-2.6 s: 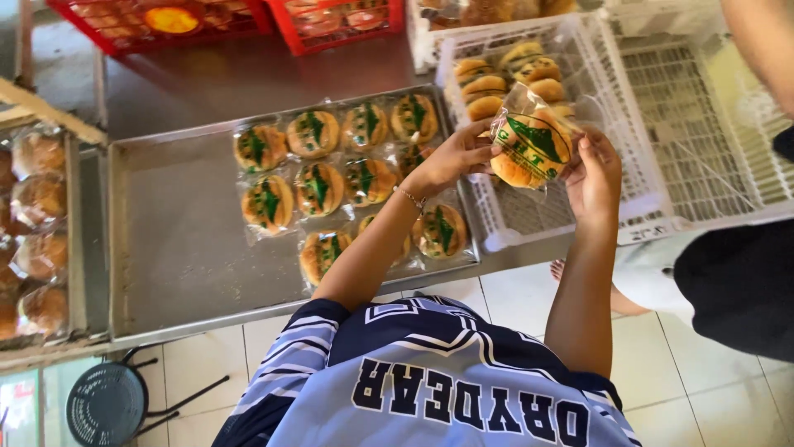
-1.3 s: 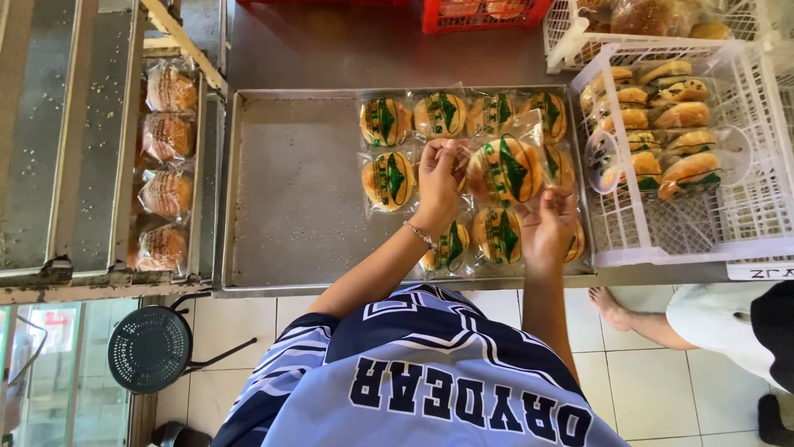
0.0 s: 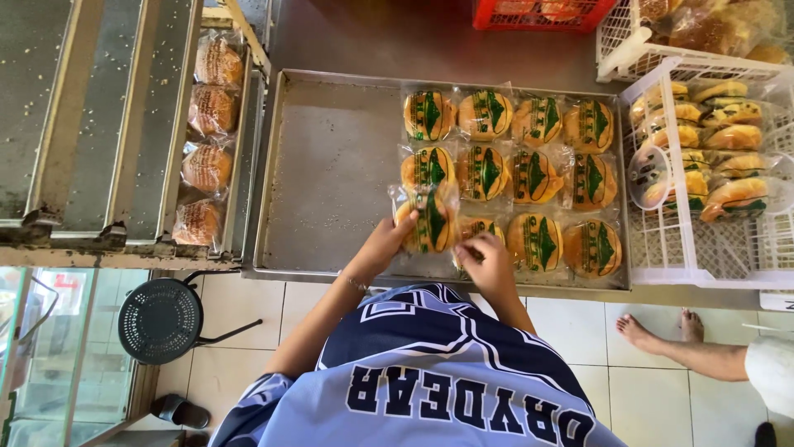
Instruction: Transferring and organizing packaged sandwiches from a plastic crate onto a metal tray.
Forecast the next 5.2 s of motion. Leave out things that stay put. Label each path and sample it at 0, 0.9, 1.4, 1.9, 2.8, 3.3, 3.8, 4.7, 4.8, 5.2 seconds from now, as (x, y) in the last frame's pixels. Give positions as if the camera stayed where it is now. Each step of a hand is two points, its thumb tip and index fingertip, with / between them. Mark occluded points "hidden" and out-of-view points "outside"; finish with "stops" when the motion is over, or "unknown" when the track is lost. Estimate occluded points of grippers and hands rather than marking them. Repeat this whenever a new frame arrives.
wrapped bun with green label: (426, 220) (412, 235) (412, 222) stops
wrapped bun with green label: (672, 191) (672, 191) (672, 191) (672, 191) (663, 194) (684, 173) (738, 145) (712, 200) (708, 202) (701, 199)
left hand: (415, 214)/(423, 216) (424, 230)/(404, 223) (567, 228)/(563, 208) (685, 185)/(677, 173) (653, 190)/(648, 178) (695, 176)/(693, 152) (725, 138)/(717, 128) (690, 159)/(700, 155) (689, 160)/(699, 158) (688, 156)/(690, 154)
right hand: (460, 249)/(460, 248) (449, 265)/(461, 264) (641, 219)/(643, 216) (724, 178)/(727, 172) (710, 176)/(714, 177) (701, 183)/(707, 185) (755, 160)/(746, 156) (779, 200)/(763, 196) (776, 202)/(760, 203) (773, 198)/(754, 195)

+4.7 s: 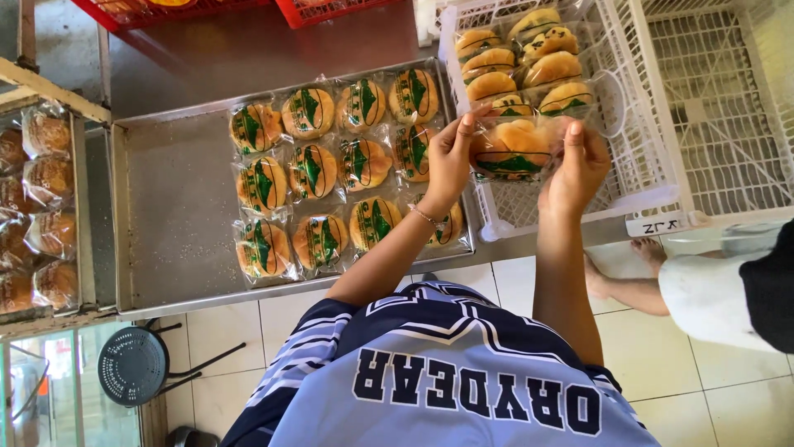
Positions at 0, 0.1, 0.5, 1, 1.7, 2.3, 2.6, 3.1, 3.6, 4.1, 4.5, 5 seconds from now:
wrapped bun with green label: (514, 148) (511, 150) (514, 147) (485, 133) (445, 136) (369, 167) (349, 152) (326, 150) (320, 132) (247, 121) (233, 134) (214, 131)
left hand: (469, 116)/(490, 105) (467, 117)/(490, 109) (473, 111)/(492, 105) (442, 126)/(457, 127) (404, 120)/(416, 133) (311, 140)/(334, 137) (284, 154)/(291, 161) (246, 152)/(253, 164) (257, 140)/(286, 137) (213, 137)/(227, 131) (205, 134)/(211, 134) (211, 131)/(180, 117)
right hand: (577, 127)/(568, 127) (578, 130)/(569, 134) (582, 124)/(569, 125) (536, 151)/(529, 143) (489, 173)/(494, 168) (405, 128)/(385, 127) (393, 116)/(372, 114) (374, 128)/(351, 116) (360, 125)/(341, 112) (329, 141)/(320, 135) (363, 146)/(353, 139) (395, 155)/(389, 143)

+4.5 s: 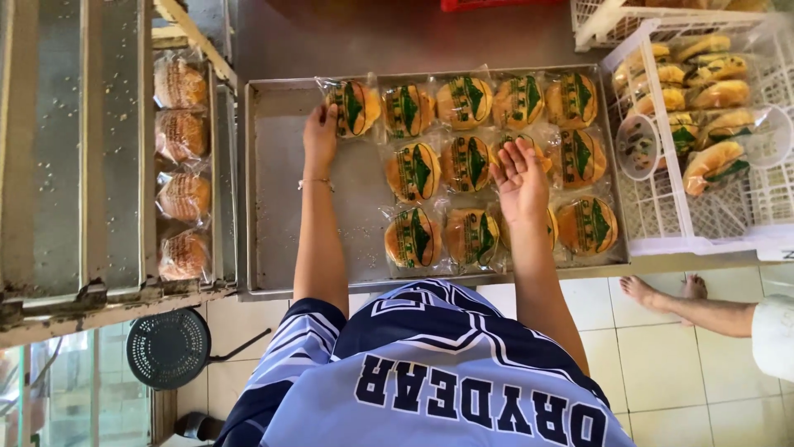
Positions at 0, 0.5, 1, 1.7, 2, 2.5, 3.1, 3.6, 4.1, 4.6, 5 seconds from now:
wrapped bun with green label: (715, 168) (715, 168) (715, 168) (696, 174) (688, 177) (689, 174) (718, 141) (725, 143) (747, 111) (739, 91) (730, 85)
left hand: (336, 104)/(337, 104) (353, 102)/(325, 81) (644, 137)/(660, 112) (669, 167)/(672, 163) (671, 160)/(667, 162) (687, 149)/(686, 149) (717, 114)/(712, 106) (728, 110)/(721, 91) (740, 132)/(720, 118) (735, 107)/(708, 99) (718, 103)/(703, 88)
right hand: (533, 151)/(520, 141) (563, 165)/(552, 151) (759, 188)/(750, 171) (746, 150)/(762, 130) (729, 160)/(739, 138) (719, 155)/(727, 151) (766, 129)/(759, 131) (783, 132)/(769, 134) outside/(789, 117) (770, 135)/(752, 141) (757, 142)/(751, 143)

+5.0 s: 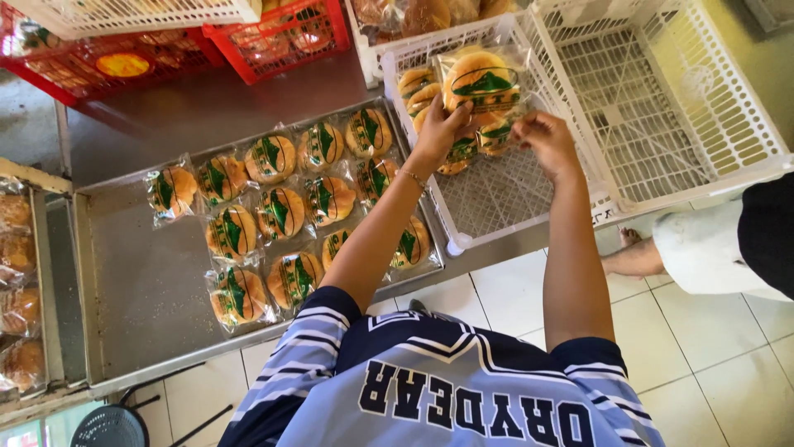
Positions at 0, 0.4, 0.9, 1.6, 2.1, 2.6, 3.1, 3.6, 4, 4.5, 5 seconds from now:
wrapped bun with green label: (480, 83) (477, 110) (418, 182) (327, 206) (268, 206) (221, 211) (200, 243) (194, 246) (186, 244) stops
wrapped bun with green label: (496, 134) (496, 134) (496, 134) (496, 134) (496, 134) (496, 134) (496, 134) (496, 134) (496, 134) (496, 134) (505, 118)
left hand: (467, 104)/(461, 92) (457, 118)/(457, 110) (370, 183)/(383, 177) (268, 233)/(262, 234) (194, 224)/(199, 233) (210, 225)/(216, 211) (195, 250)/(172, 247) (203, 251)/(171, 233) (233, 214)/(205, 190) (406, 139)/(401, 109) (475, 110)/(477, 98)
right hand: (517, 124)/(516, 126) (541, 103)/(516, 106) (460, 172)/(442, 165) (375, 184)/(357, 185) (321, 189)/(307, 186) (228, 218)/(226, 200) (218, 275)/(215, 245) (216, 277)/(215, 260) (291, 225)/(288, 212) (475, 146)/(470, 133) (535, 101)/(534, 87)

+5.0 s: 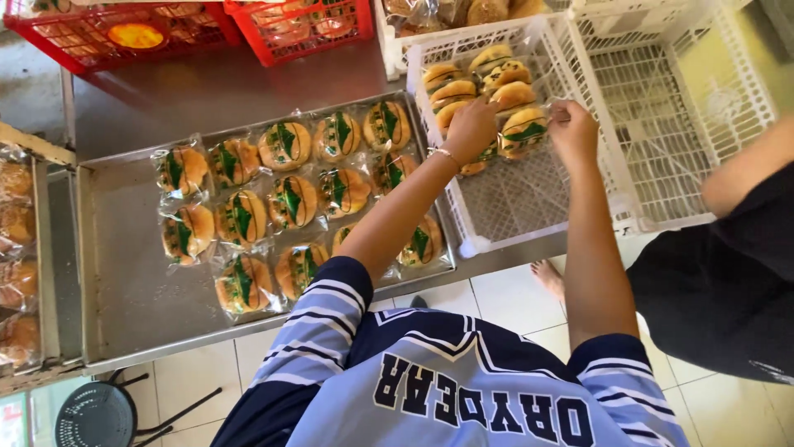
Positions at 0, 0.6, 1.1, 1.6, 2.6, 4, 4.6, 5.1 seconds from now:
wrapped bun with green label: (522, 132) (519, 129) (502, 149) (515, 122) (212, 239) (193, 320) stops
left hand: (492, 122)/(495, 109) (504, 105)/(502, 102) (508, 106)/(509, 93) (498, 109)/(490, 75) (209, 248)/(199, 233) (223, 280)/(206, 290) (443, 174)/(444, 154) (456, 118)/(455, 107)
right hand: (554, 118)/(555, 103) (564, 109)/(561, 95) (509, 128)/(518, 114) (531, 123)/(533, 114) (244, 257)/(230, 218) (348, 208)/(344, 193) (484, 132)/(487, 112) (494, 129)/(494, 106)

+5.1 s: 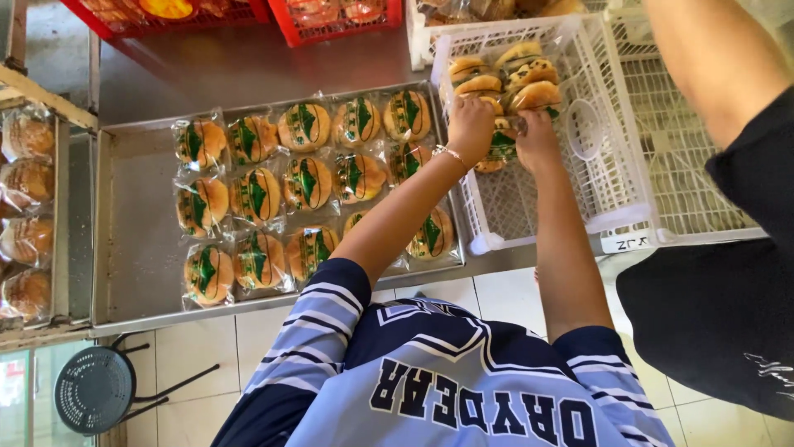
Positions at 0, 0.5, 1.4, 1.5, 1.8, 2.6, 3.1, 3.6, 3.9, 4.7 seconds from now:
wrapped chocolate-chip bun with green label: (498, 145) (496, 147) (515, 116) (502, 118) (448, 138) (260, 197) (227, 207) (216, 222) (235, 226) (165, 187)
left hand: (484, 119)/(484, 108) (478, 118)/(478, 119) (496, 122)/(484, 88) (475, 120)/(469, 95) (395, 144)/(416, 127) (225, 223)/(237, 198) (195, 237)/(204, 213) (186, 228)/(199, 209) (198, 229)/(219, 214) (163, 195)/(175, 193)
right hand: (520, 134)/(522, 112) (523, 126)/(526, 125) (566, 98)/(554, 92) (557, 104)/(542, 96) (513, 120)/(499, 118) (313, 212)/(319, 210) (284, 219)/(288, 218) (254, 228)/(263, 203) (281, 235)/(281, 220) (289, 251)/(284, 241)

